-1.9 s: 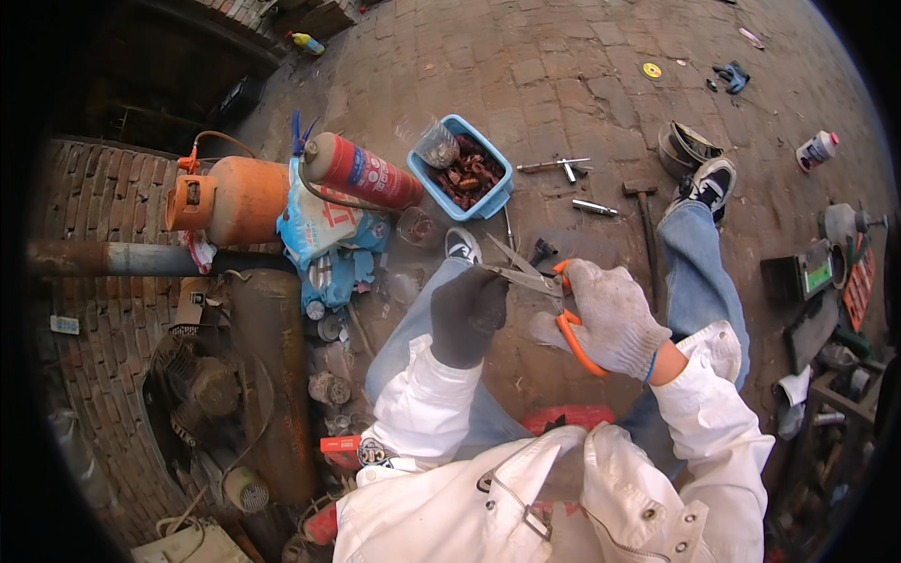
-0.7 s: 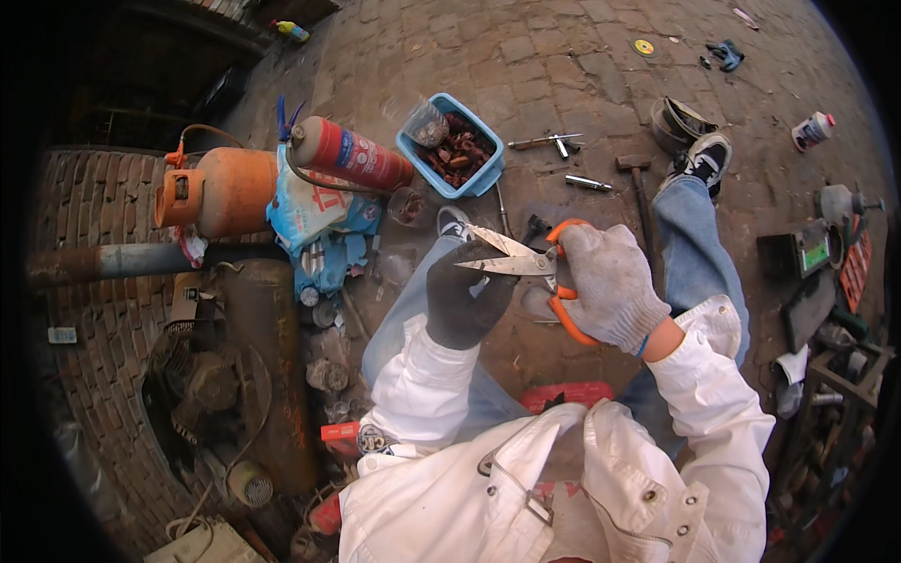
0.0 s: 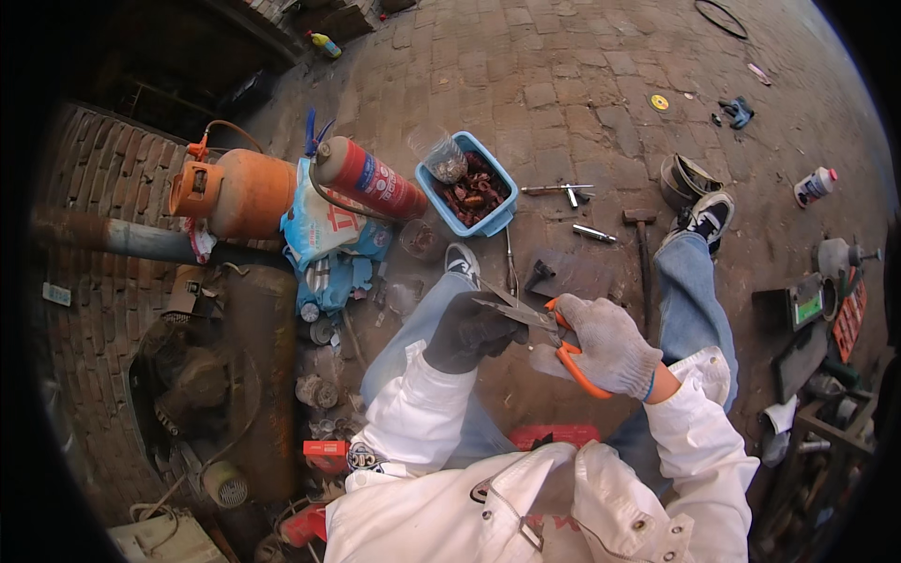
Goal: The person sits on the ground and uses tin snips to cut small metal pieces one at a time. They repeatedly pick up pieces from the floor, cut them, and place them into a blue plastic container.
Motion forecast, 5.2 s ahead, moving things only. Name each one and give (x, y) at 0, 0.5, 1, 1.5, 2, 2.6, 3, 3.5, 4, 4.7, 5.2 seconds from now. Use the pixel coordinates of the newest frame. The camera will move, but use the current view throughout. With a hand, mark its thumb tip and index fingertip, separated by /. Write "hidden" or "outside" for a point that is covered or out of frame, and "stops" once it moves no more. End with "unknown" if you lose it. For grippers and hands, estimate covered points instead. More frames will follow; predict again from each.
orange-handled tin snips: (555, 329) (620, 267) (660, 244) (691, 236) (675, 245) (675, 245) (671, 256) (632, 279) (591, 294) (570, 306) (568, 307)
thin metal wire piece: hidden (540, 295) (573, 317) (560, 313) (574, 312) (575, 311) (570, 303) (563, 292) (555, 281) hidden hidden
left hand: (502, 319)/(514, 319) (535, 331)/(543, 343) (553, 319)/(565, 335) (541, 305)/(552, 318) (527, 293)/(560, 299) (550, 315)/(553, 294) (526, 284)/(523, 262) (530, 274)/(537, 259) (528, 300)/(539, 291) (526, 314)/(530, 296) (522, 311)/(526, 297)
right hand: (541, 358)/(567, 321) (575, 296)/(568, 294) (607, 254)/(615, 263) (649, 227)/(652, 230) (634, 239)/(635, 243) (635, 236)/(633, 240) (631, 253)/(626, 248) (599, 272)/(595, 278) (598, 319)/(595, 272) (575, 334)/(583, 287) (566, 326)/(585, 288)

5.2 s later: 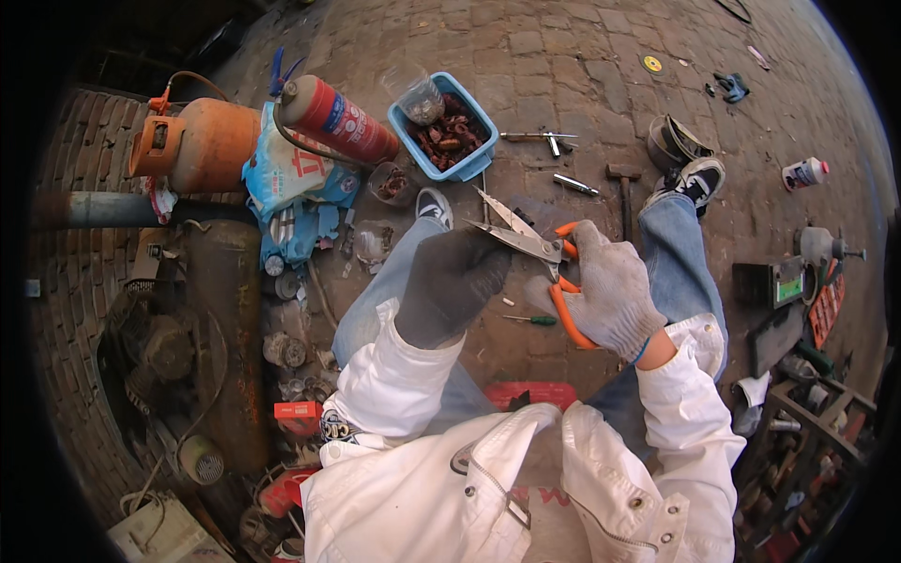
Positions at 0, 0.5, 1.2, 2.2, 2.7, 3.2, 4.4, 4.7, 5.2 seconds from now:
orange-handled tin snips: (555, 259) (576, 245) (568, 250) (658, 200) (543, 259) (600, 222) (634, 212) (659, 196) (631, 207)
thin metal wire piece: hidden (535, 229) (554, 253) (559, 262) (554, 250) (548, 237) (551, 258) (572, 260) (561, 242)
left hand: (508, 260)/(511, 246) (505, 252)/(515, 238) (514, 276)/(525, 255) (533, 269)/(538, 250) (503, 254)/(497, 246) (525, 269)/(531, 247) (537, 266)/(540, 261) (549, 259)/(554, 260) (545, 242)/(550, 247)
right hand: (552, 280)/(574, 240) (570, 267)/(588, 221) (557, 275)/(582, 235) (596, 219)/(607, 205) (545, 284)/(556, 241) (561, 230)/(580, 223) (573, 232)/(582, 236) (593, 220)/(600, 222) (575, 222)/(578, 212)

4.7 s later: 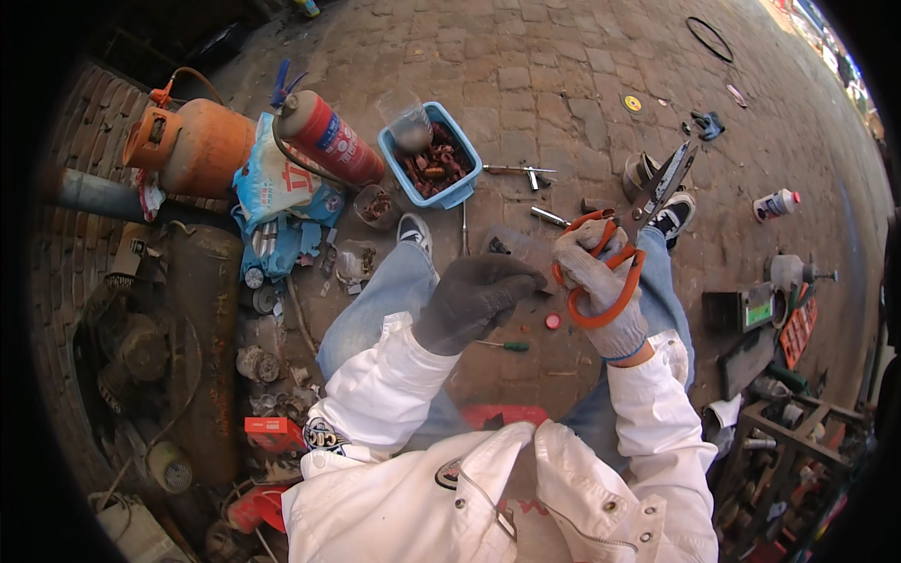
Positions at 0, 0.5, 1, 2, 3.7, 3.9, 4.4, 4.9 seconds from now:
orange-handled tin snips: (631, 225) (605, 235) (646, 227) (608, 239) (623, 241) (631, 248) (633, 259) (552, 289)
thin metal wire piece: (549, 283) (540, 266) (552, 277) (538, 236) (571, 280) (569, 287) hidden hidden
left hand: (528, 280)/(532, 283) (525, 266)/(528, 272) (530, 278)/(536, 273) (520, 244)/(526, 227) (553, 282)/(557, 283) (543, 285)/(545, 285) (526, 279)/(531, 274) (515, 276)/(518, 272)
right hand: (570, 246)/(576, 248) (553, 248)/(556, 239) (601, 221)/(612, 224) (562, 249)/(562, 243) (579, 254)/(570, 248) (597, 240)/(590, 225) (604, 275)/(608, 237) (551, 314)/(566, 268)

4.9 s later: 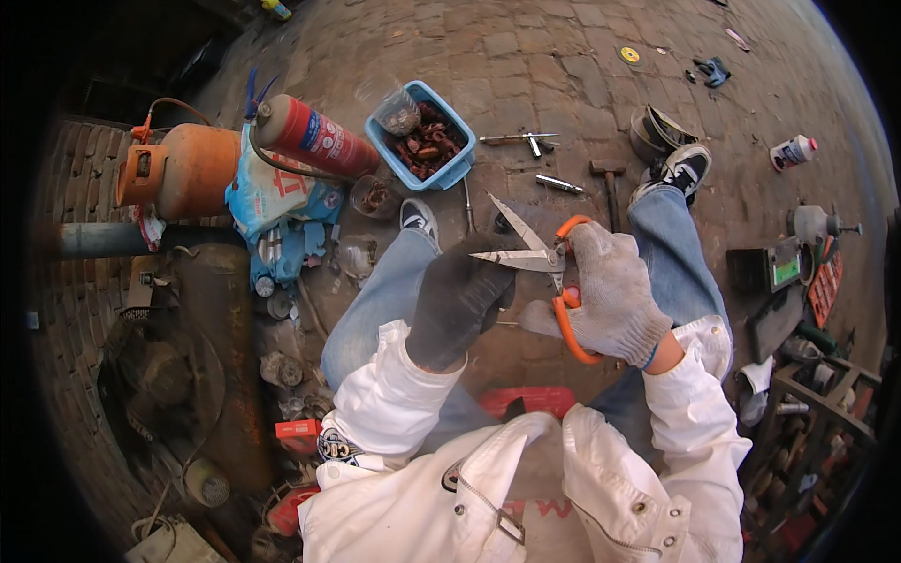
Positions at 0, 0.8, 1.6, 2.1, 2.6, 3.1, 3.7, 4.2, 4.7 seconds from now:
orange-handled tin snips: (558, 269) (592, 241) (534, 290) (531, 293) (539, 309) (536, 280) (532, 299) (538, 281) (535, 279)
left hand: (510, 261)/(514, 255) (498, 271)/(510, 277) (460, 286)/(488, 263) (458, 275)/(484, 266) (486, 288)/(483, 292) (487, 259)/(504, 260) (485, 284)/(500, 278) (504, 265)/(505, 266) (504, 268)/(513, 261)
right hand: (558, 297)/(570, 244) (564, 260)/(594, 217) (544, 319)/(552, 267) (536, 323)/(551, 272) (527, 338)/(525, 297) (542, 308)/(552, 261) (537, 329)/(535, 276) (542, 312)/(548, 271) (517, 316)/(559, 264)

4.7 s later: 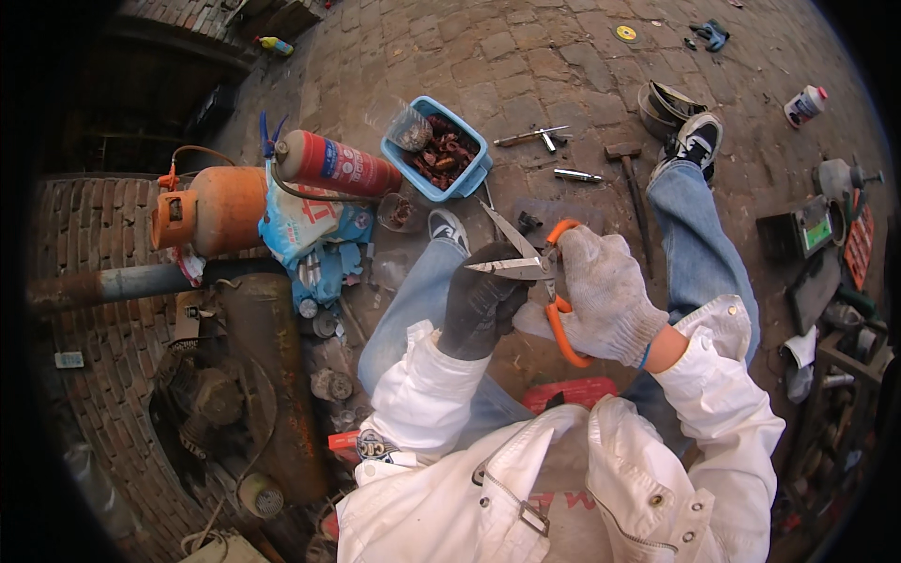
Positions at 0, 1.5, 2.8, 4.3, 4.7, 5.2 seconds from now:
orange-handled tin snips: (548, 274) (547, 275) (547, 282) (589, 250) (603, 288) (625, 256)
left hand: (507, 268)/(522, 259) (524, 283)/(531, 269) (524, 292)/(530, 276) (555, 296)/(560, 280) (587, 342)/(589, 332) (573, 311)/(573, 298)
right hand: (534, 312)/(569, 256) (553, 310)/(570, 258) (557, 309)/(568, 265) (566, 283)/(585, 273) (592, 320)/(595, 325) (595, 268)/(597, 279)

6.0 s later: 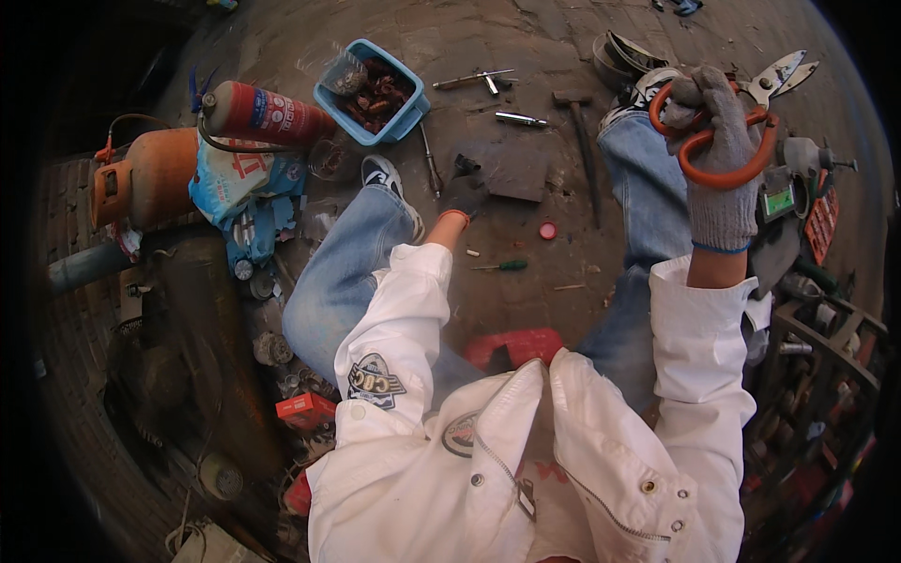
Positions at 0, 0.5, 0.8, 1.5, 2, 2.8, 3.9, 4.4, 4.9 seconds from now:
orange-handled tin snips: (735, 113) (721, 118) (689, 107) (666, 111) (655, 108) (662, 91) (635, 114) (681, 113) (576, 137)
thin metal wire piece: hidden hidden hidden hidden hidden hidden (530, 196) (535, 189) (461, 85)
left hand: (489, 189)/(476, 181) (479, 183)/(479, 176) (483, 176)/(480, 170) (486, 184)/(475, 173) (527, 207)/(529, 212) (515, 156)/(525, 170) (512, 209)/(522, 216) (514, 208)/(516, 205) (439, 165)/(437, 144)
right hand: (701, 100)/(689, 75) (697, 77)/(685, 83) (670, 84)/(647, 70) (646, 97)/(624, 76) (623, 90)/(604, 83) (598, 83)/(599, 88) (549, 132)/(562, 149) (624, 92)/(620, 99) (520, 167)/(550, 114)

